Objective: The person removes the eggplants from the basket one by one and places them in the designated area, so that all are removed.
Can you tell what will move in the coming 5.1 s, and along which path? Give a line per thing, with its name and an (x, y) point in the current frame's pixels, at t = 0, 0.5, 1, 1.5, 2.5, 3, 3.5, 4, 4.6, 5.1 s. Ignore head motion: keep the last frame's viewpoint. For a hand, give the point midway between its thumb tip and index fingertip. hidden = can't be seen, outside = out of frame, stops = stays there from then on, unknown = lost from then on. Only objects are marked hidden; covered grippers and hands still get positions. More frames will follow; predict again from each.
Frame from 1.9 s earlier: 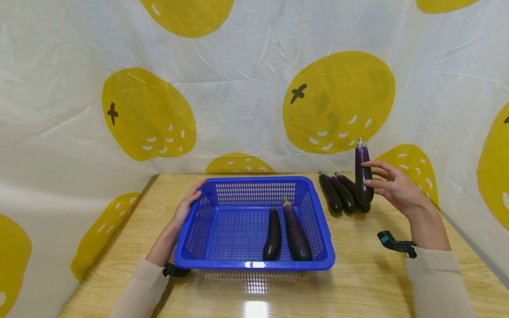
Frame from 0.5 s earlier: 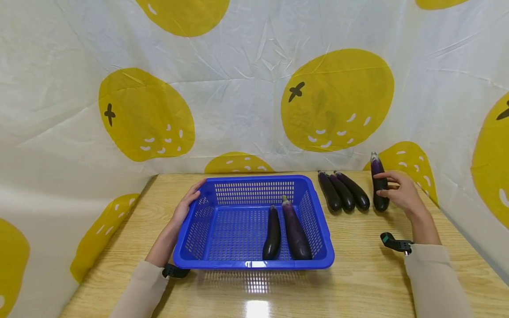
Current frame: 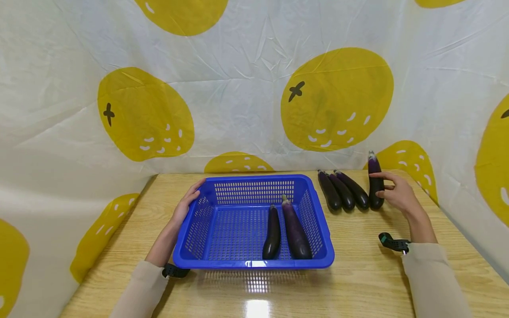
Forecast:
dark purple eggplant: (375, 182) (372, 181) (369, 183) (367, 186) (365, 189) stops
right hand: (381, 185) (381, 181) (379, 184) (378, 186) (376, 188) (376, 188) (377, 185) (377, 184) (376, 181) (373, 176)

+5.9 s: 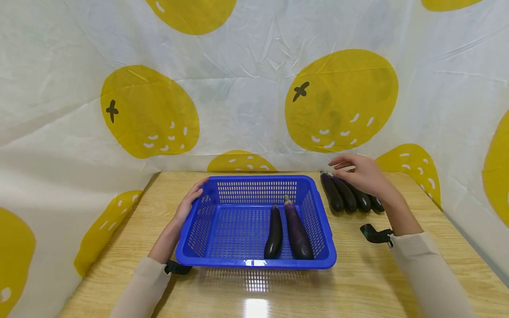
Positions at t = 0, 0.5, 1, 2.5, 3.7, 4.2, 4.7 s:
slim blackish eggplant: (274, 233) (274, 233) (274, 233) (274, 235) (268, 231) (266, 221) (267, 210)
right hand: (337, 169) (292, 169) (274, 189) (267, 232) (263, 226) (264, 219) (267, 210)

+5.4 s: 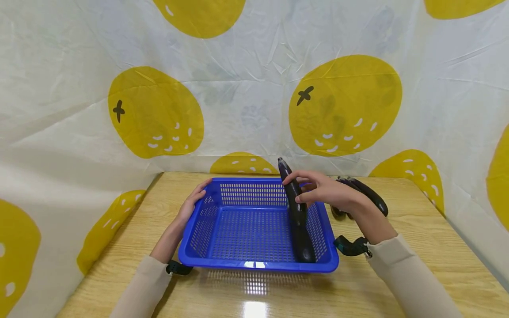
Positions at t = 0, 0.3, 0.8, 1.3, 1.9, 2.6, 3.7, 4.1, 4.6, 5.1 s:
slim blackish eggplant: (293, 192) (310, 191) (337, 190) (361, 186) (380, 185) (390, 182) (397, 181) (401, 181) (401, 185) (397, 189)
right hand: (294, 193) (311, 189) (341, 188) (366, 183) (385, 179) (394, 183) (404, 182) (408, 184) (407, 189) (404, 191)

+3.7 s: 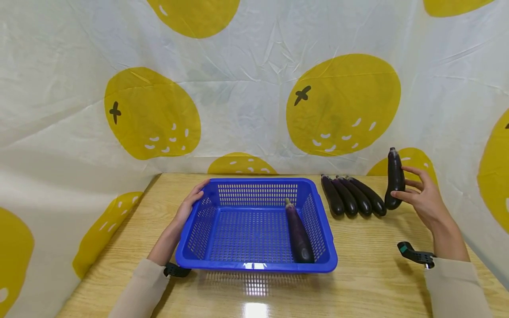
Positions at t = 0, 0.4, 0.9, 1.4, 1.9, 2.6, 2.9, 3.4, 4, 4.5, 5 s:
slim blackish eggplant: (395, 179) (399, 180) (399, 184) (396, 187) (392, 189) (388, 192) (382, 194) stops
right hand: (402, 180) (406, 183) (405, 187) (402, 190) (400, 192) (400, 196) (397, 196) (396, 195) (401, 199) stops

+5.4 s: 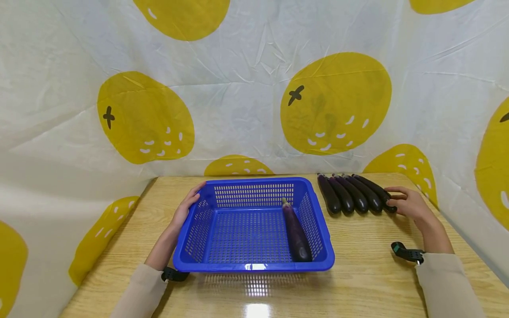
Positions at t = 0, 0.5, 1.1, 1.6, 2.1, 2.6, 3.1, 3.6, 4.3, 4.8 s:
large purple eggplant with green stem: (296, 232) (296, 232) (296, 232) (296, 232) (296, 232) (296, 232) (296, 232) (296, 232) (287, 235) (285, 236)
right hand: (394, 195) (392, 194) (391, 180) (376, 171) (354, 172) (322, 171) (284, 186) (280, 205) (272, 212) (273, 227)

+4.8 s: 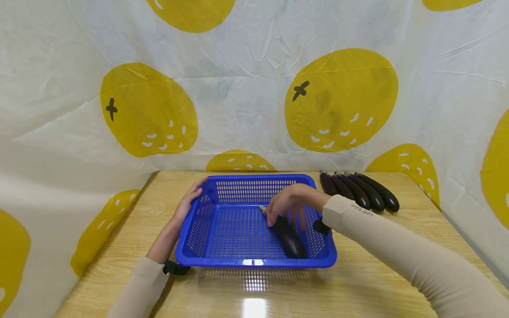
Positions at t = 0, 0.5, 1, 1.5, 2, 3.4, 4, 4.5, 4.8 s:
large purple eggplant with green stem: (285, 233) (282, 232) (278, 231) (275, 221) (276, 212) (298, 204) (321, 199) (337, 200) (345, 201)
right hand: (273, 224) (275, 233) (273, 233) (270, 222) (270, 211) (297, 197) (324, 188) (342, 187) (349, 186)

